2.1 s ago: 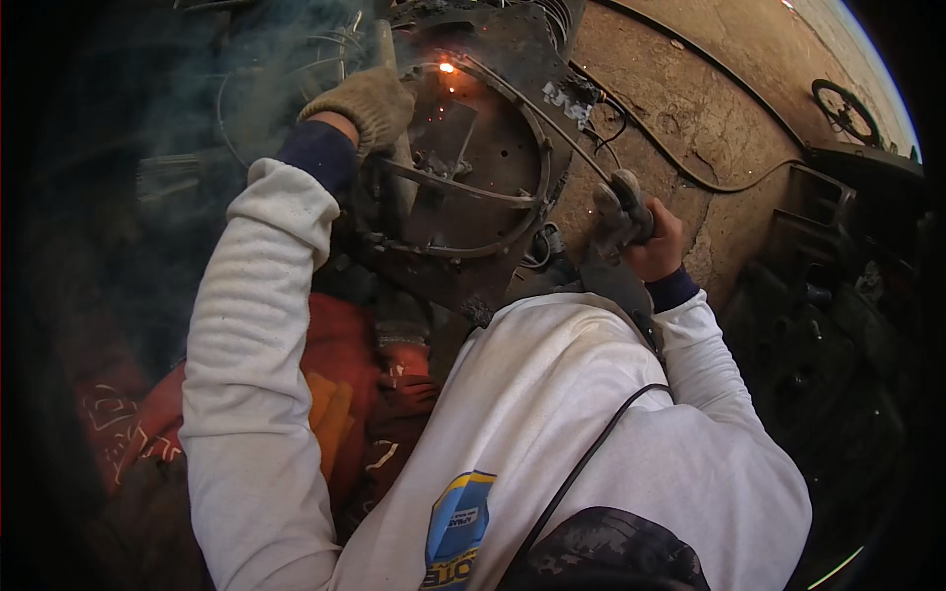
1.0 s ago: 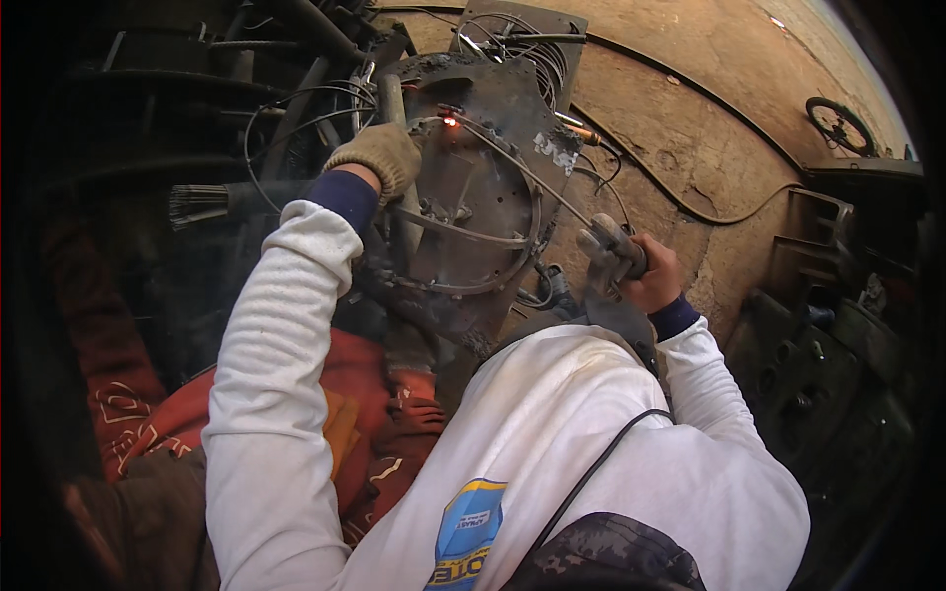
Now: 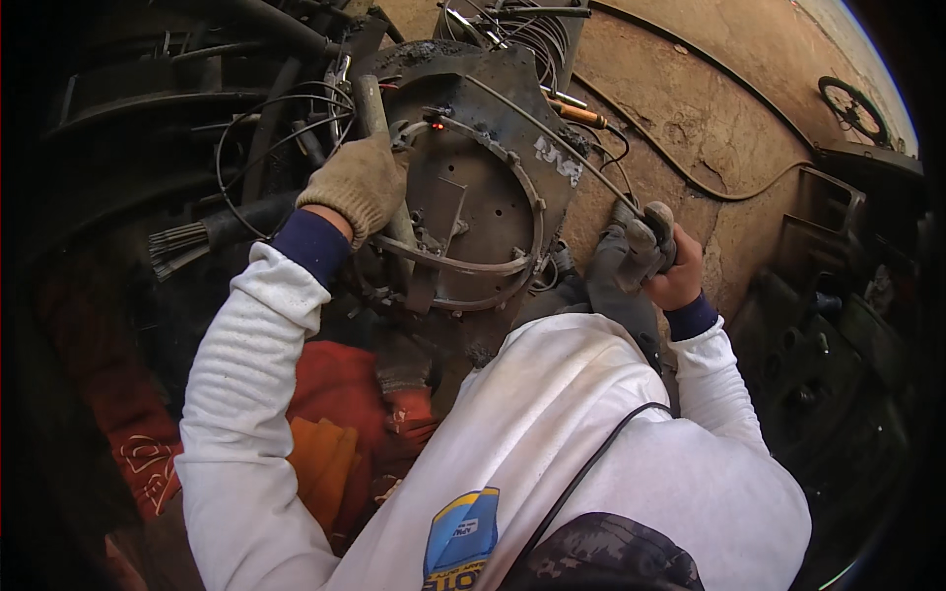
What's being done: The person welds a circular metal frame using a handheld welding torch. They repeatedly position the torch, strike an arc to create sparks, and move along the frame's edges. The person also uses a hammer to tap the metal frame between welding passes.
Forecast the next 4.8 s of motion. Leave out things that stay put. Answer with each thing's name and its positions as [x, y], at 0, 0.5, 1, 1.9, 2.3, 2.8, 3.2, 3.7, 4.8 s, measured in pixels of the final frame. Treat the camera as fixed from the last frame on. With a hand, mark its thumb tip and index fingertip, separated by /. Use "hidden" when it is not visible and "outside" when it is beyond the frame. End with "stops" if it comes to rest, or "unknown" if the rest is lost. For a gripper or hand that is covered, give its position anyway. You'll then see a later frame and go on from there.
welding electrode holder with rod: [650, 241] [650, 252] [660, 262] [715, 269] [665, 289] [643, 266] [619, 255] [621, 252] [606, 254]
left hand: [402, 153]/[379, 157] [405, 149]/[384, 153] [411, 148]/[378, 154] [410, 132]/[374, 143] [411, 133]/[373, 146] [402, 148]/[377, 148] stops
right hand: [632, 255]/[643, 231] [638, 267]/[647, 249] [640, 276]/[649, 253] [676, 275]/[690, 261] [638, 297]/[651, 286] [627, 285]/[635, 266] [615, 277]/[621, 254] [618, 275]/[623, 255] [610, 273]/[619, 247]

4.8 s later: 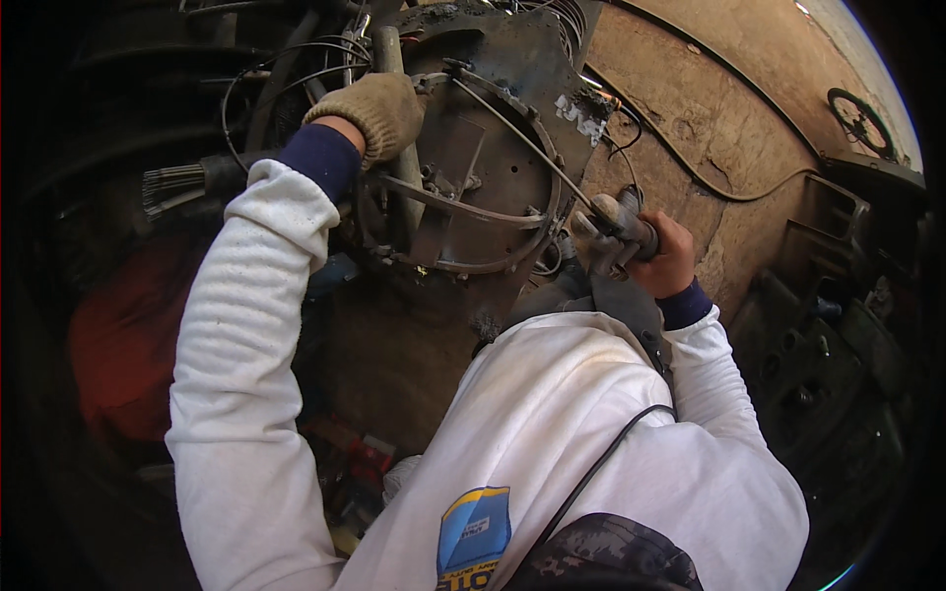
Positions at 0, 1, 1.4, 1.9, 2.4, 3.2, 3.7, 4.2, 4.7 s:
welding electrode holder with rod: [621, 228] [609, 229] [618, 240] [611, 234] [609, 226] [613, 225] [610, 221] [605, 215] [614, 229]
left hand: [420, 102]/[394, 105] [418, 107]/[396, 108] [398, 122]/[392, 117] [422, 108]/[399, 92] [415, 107]/[405, 105] [420, 104]/[403, 102] [425, 102]/[399, 102] [410, 108]/[398, 106] [419, 102]/[408, 96]

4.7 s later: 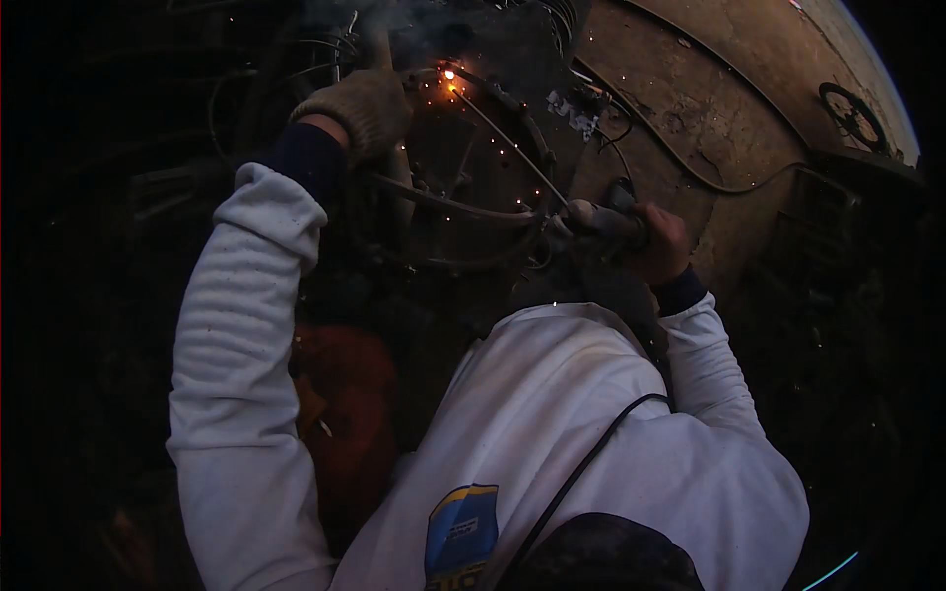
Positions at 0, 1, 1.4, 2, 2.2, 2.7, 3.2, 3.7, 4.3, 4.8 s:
left hand: [407, 100]/[395, 94] [379, 127]/[379, 113] [413, 107]/[388, 99] [419, 100]/[387, 100] [417, 100]/[388, 100] [416, 101]/[387, 103] [411, 105]/[384, 105] [411, 101]/[383, 103] [384, 130]/[379, 119] [414, 111]/[387, 97]

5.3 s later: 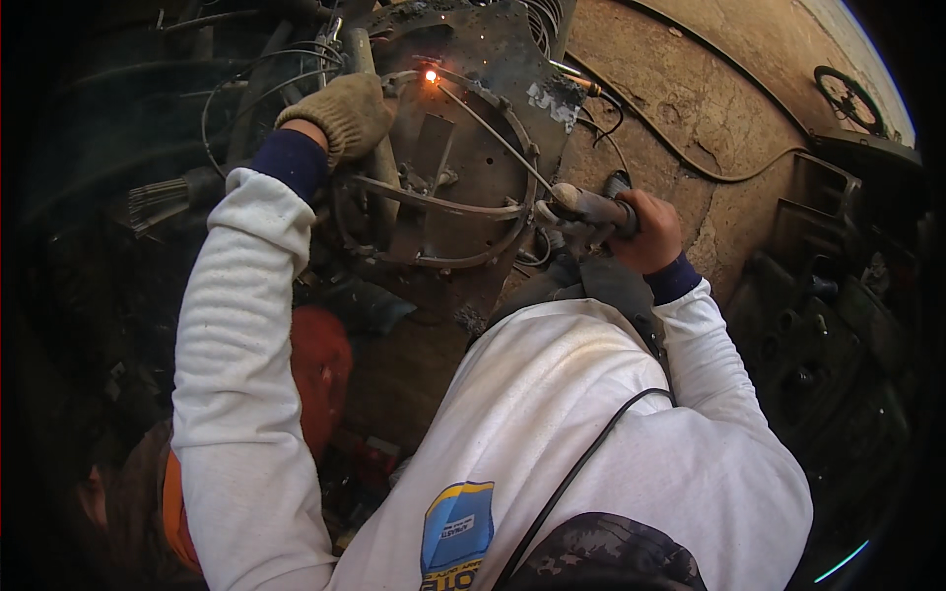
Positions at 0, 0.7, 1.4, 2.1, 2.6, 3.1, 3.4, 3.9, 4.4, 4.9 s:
welding electrode holder with rod: [590, 207] [579, 195] [628, 217] [642, 211] [608, 215] [590, 200] [582, 195] [579, 191] [591, 206] [595, 207]
left hand: [392, 103]/[368, 103] [386, 105]/[366, 106] [393, 99]/[375, 98] [417, 103]/[375, 86] [390, 67]/[376, 80] [389, 58]/[369, 74] [388, 57]/[368, 72] [389, 56]/[369, 70] [389, 76]/[379, 72] [389, 56]/[372, 71]
right hand: [609, 228]/[617, 200] [599, 216]/[605, 185] [628, 230]/[639, 206] [637, 225]/[650, 200] [616, 235]/[628, 205] [605, 224]/[614, 196] [603, 220]/[609, 189] [601, 215]/[606, 183] [608, 224]/[616, 195] [610, 227]/[620, 200]

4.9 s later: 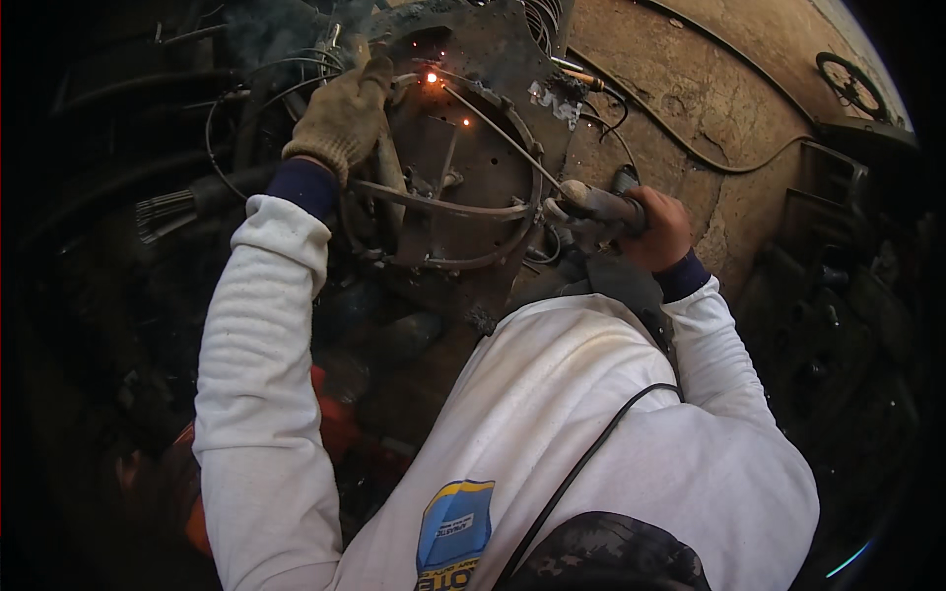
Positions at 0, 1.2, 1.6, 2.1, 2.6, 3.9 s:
welding electrode holder with rod: [600, 205] [595, 202] [605, 207] [610, 210] [652, 193] [674, 191]
left hand: [386, 63]/[371, 78] [378, 86]/[385, 82] [387, 75]/[385, 73] [392, 65]/[374, 80] [373, 67]/[362, 82] [374, 69]/[361, 82]
right hand: [617, 225]/[625, 198] [610, 220]/[618, 189] [618, 228]/[627, 199] [618, 228]/[628, 202] [635, 214]/[647, 194] [658, 212]/[668, 192]

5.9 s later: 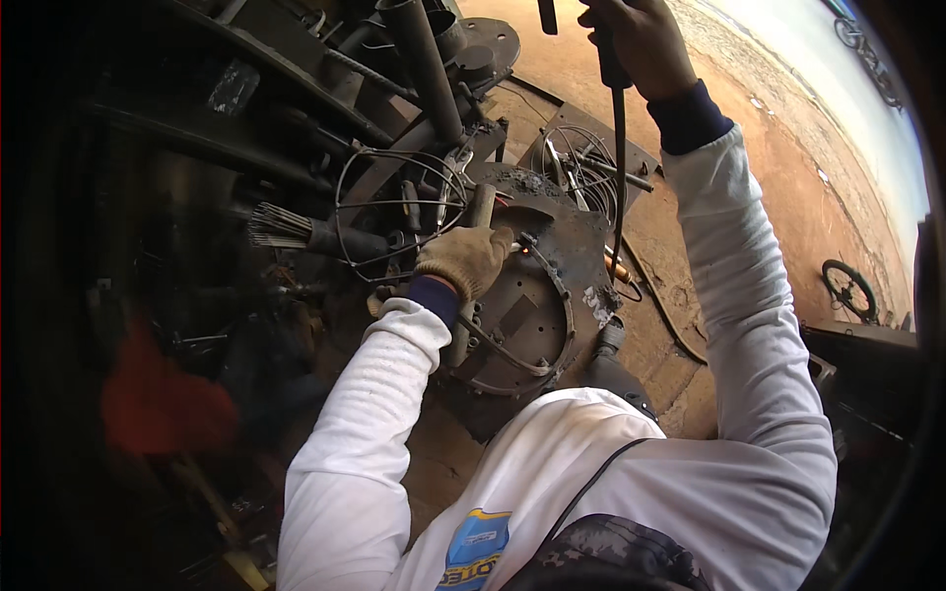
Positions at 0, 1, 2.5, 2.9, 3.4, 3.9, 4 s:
left hand: [504, 232]/[485, 248] [491, 234]/[472, 249] [478, 239]/[471, 232] [475, 253]/[468, 250] [475, 259]/[468, 259] stops
right hand: outside outside [654, 331]/[658, 335] [647, 290]/[652, 294] [643, 250]/[646, 256] [657, 224]/[659, 230] [656, 221]/[657, 226]

